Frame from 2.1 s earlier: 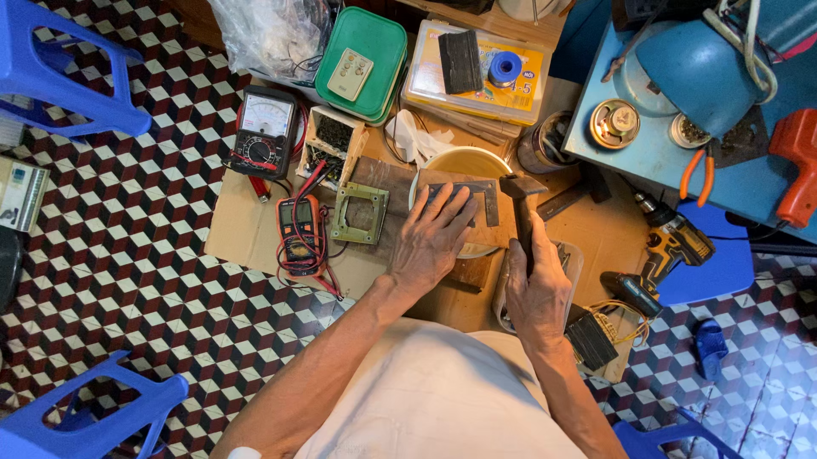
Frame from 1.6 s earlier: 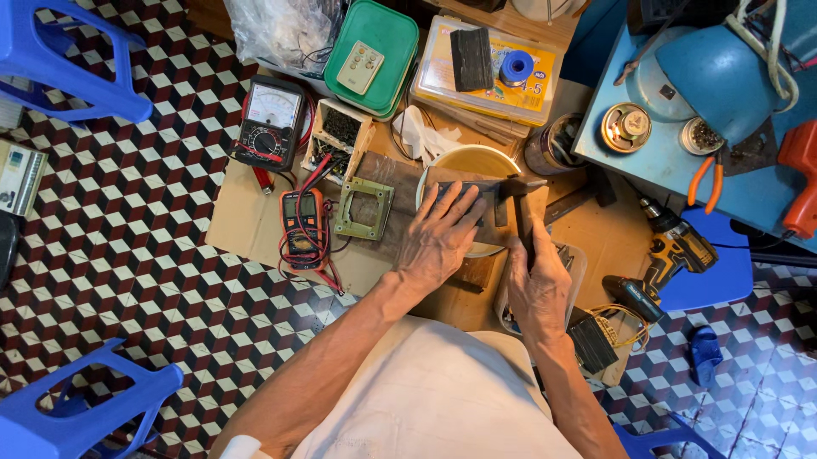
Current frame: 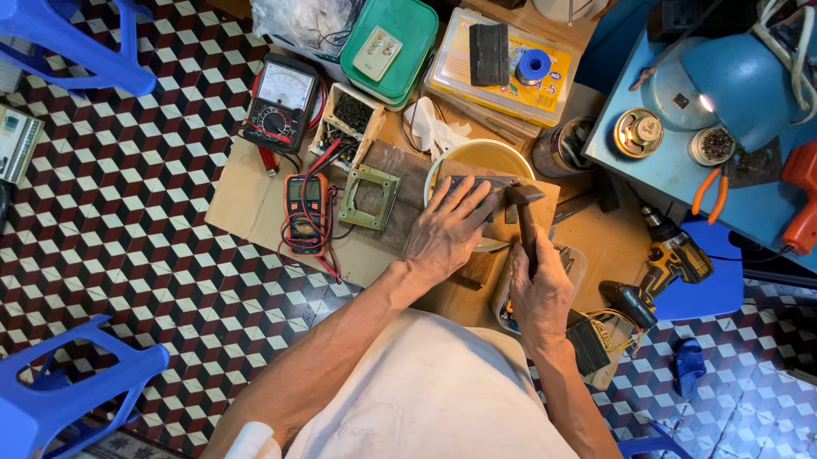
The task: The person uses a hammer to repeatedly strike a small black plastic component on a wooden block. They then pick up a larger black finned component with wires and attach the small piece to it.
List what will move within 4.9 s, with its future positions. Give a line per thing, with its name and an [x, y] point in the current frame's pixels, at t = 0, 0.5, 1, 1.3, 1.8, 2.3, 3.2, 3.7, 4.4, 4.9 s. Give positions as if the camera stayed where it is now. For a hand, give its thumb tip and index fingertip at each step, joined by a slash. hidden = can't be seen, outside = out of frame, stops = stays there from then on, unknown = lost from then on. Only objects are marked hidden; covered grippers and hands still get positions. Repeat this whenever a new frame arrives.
hammer with dark wooden handle: [527, 229] [554, 234] [567, 229] [561, 224] [593, 262] [562, 260] [550, 253] [534, 238] [527, 225] [590, 280]
left hand: [479, 232]/[492, 195] [480, 237]/[490, 201] [446, 219]/[427, 197] [438, 211]/[422, 191] [457, 223]/[449, 176] [479, 246]/[491, 166] [486, 214]/[493, 183] [476, 213]/[484, 191] [473, 216]/[483, 191] [476, 212]/[468, 175]
right hand: [522, 247]/[535, 219] [540, 251]/[549, 232] [546, 239]/[547, 236] [541, 235]/[543, 234] [569, 276]/[575, 265] [548, 278]/[561, 257] [538, 274]/[560, 243] [525, 263]/[547, 232] [520, 240]/[538, 212] [573, 296]/[588, 273]

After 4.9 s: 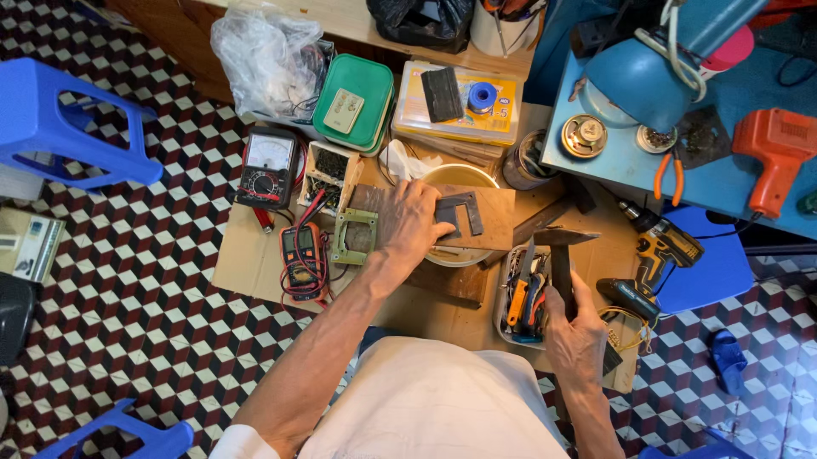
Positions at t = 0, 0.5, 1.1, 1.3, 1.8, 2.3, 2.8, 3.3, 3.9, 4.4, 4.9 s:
hammer with dark wooden handle: [562, 273] [576, 297] [567, 296] [561, 290] [531, 263] [528, 226] [515, 231] [505, 222] [509, 254] [510, 247] [507, 244]
black E-shaped flat plate: [449, 214] [523, 209] [505, 208] [465, 211] [460, 213] [463, 212] [461, 213] [460, 210] [461, 213] [459, 214] [463, 204]
left hand: [450, 230]/[436, 198] [492, 218]/[493, 203] [484, 230]/[480, 228] [452, 228]/[451, 231] [436, 244]/[436, 244] [463, 261]/[466, 220] [459, 266]/[465, 223] [459, 265]/[465, 223] [454, 258]/[465, 219] [442, 256]/[447, 225] [454, 235]/[452, 203]
right hand: [549, 290]/[560, 267] [563, 313]/[568, 295] [557, 311]/[562, 294] [550, 305]/[555, 287] [524, 286]/[536, 260] [519, 248]/[538, 215] [509, 250]/[524, 215] [505, 239]/[513, 207] [508, 271]/[516, 242] [508, 269]/[514, 240] [504, 263]/[512, 234]

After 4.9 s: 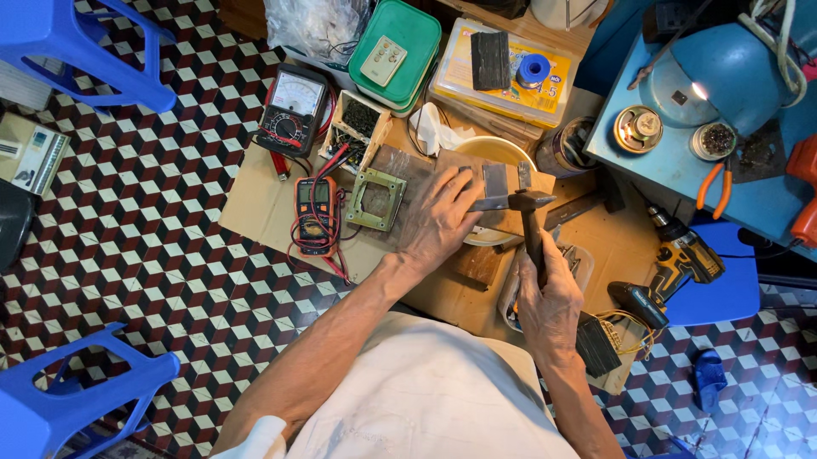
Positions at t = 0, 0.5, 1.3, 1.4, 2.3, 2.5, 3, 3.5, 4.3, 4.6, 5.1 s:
hammer with dark wooden handle: [532, 236] [523, 223] [516, 222] [507, 224] [514, 230] [537, 232] [590, 250] [560, 231] [509, 221] [510, 224] [516, 221]
black E-shaped flat plate: [493, 186] [492, 183] [491, 182] [491, 181] [489, 182] [484, 181] [487, 200] [481, 205] [473, 206] stops
left hand: [475, 218]/[479, 184] [472, 210]/[471, 170] [473, 208]/[469, 169] [470, 210]/[469, 170] [469, 209]/[466, 170] [472, 222]/[463, 170] [457, 208]/[460, 197] [476, 220]/[475, 188] [460, 235]/[471, 205] stops
right hand: [525, 255]/[540, 226] [516, 245]/[531, 213] [510, 241]/[526, 212] [503, 245]/[516, 215] [511, 248]/[523, 219] [530, 257]/[544, 229] [573, 271]/[589, 249] [548, 252]/[565, 224] [506, 243]/[520, 211] [506, 247]/[518, 218] [510, 245]/[523, 218]

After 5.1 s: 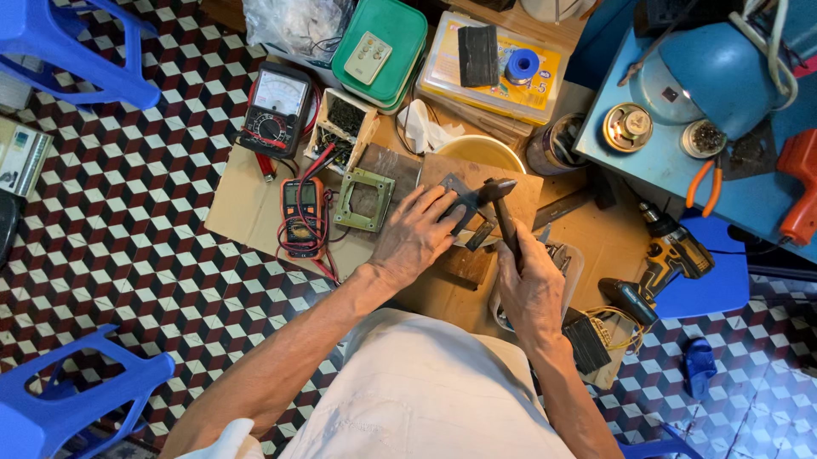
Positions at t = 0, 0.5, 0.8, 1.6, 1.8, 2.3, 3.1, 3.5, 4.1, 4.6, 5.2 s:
hammer with dark wooden handle: [507, 226] [561, 245] [533, 226] [525, 220] [533, 233] [531, 244] [531, 229] [512, 217] [496, 218] [496, 222] [538, 253]
black E-shaped flat plate: [463, 210] [485, 199] [482, 200] [483, 198] [482, 198] [482, 199] [487, 198] [481, 196] [483, 197] [484, 199] [487, 191]
left hand: [451, 241]/[461, 208] [484, 223]/[481, 170] [474, 223]/[476, 176] [475, 222]/[474, 176] [474, 223]/[474, 175] [475, 222]/[473, 177] [481, 216]/[460, 160] [482, 211]/[439, 141] [479, 213]/[436, 144] [478, 215]/[436, 147] [473, 217]/[441, 198]
right hand: [501, 249]/[514, 222] [549, 267]/[565, 242] [527, 244]/[543, 215] [517, 238]/[530, 210] [524, 252]/[540, 223] [522, 270]/[536, 241] [520, 248]/[540, 218] [506, 236]/[521, 205] [491, 242]/[503, 213] [489, 242]/[502, 214] [526, 275]/[541, 250]

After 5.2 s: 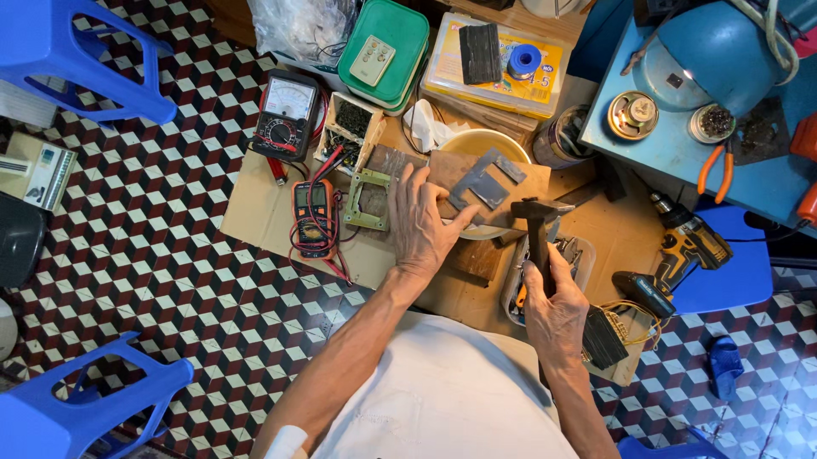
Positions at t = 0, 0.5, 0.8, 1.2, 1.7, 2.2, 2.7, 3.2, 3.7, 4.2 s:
hammer with dark wooden handle: [539, 245] [541, 253] [526, 266] [531, 242] [509, 216] [503, 209] [489, 202] [504, 220] [573, 261] [515, 247]
black E-shaped flat plate: [486, 186] [488, 189] [479, 192] [487, 207] [481, 212] [479, 208] [473, 205] [476, 208] [489, 199] [484, 188]
thin brown wooden board: [489, 191] [489, 191] [489, 191] [489, 191] [489, 191] [489, 191] [489, 191] [489, 191] [478, 199] [467, 169]
left hand: [473, 212]/[441, 194] [456, 223]/[469, 200] [475, 235]/[471, 217] [460, 245]/[479, 194] [449, 240]/[471, 205] [447, 237]/[471, 202] [445, 238]/[469, 200] [446, 233]/[468, 200] [480, 180]/[479, 182] [461, 227]/[472, 197]
right hand: [528, 267]/[542, 242] [530, 275]/[542, 252] [511, 285]/[522, 262] [512, 265]/[533, 241] [499, 232]/[519, 205] [497, 224]/[517, 198] [481, 216]/[499, 193] [492, 233]/[513, 212] [551, 267]/[571, 255] [501, 262]/[527, 242]

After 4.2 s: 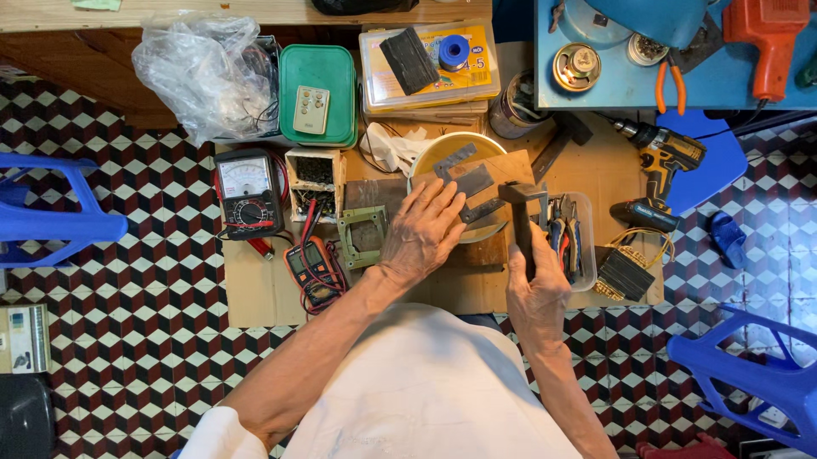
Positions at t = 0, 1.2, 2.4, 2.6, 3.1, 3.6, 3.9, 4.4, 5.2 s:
hammer with dark wooden handle: [522, 229] [502, 245] [568, 224] [573, 237] [534, 239] [531, 242] [536, 238] [517, 214] [509, 219]
black E-shaped flat plate: [468, 182] [469, 184] [463, 187] [477, 188] [484, 198] [472, 177] [462, 177] stops
left hand: [461, 227]/[461, 195] [457, 229]/[461, 198] [445, 175]/[436, 157] [463, 170]/[460, 165] [491, 204]/[503, 177] [484, 208]/[495, 179] [471, 224]/[469, 196] [458, 229]/[460, 214] [452, 228]/[460, 211]
right hand: [515, 248]/[531, 220] [498, 270]/[509, 244] [554, 236]/[546, 234] [558, 249]/[550, 247] [522, 251]/[527, 234] [520, 254]/[518, 247] [524, 251]/[529, 235] [511, 233]/[520, 209] [504, 243]/[512, 219]

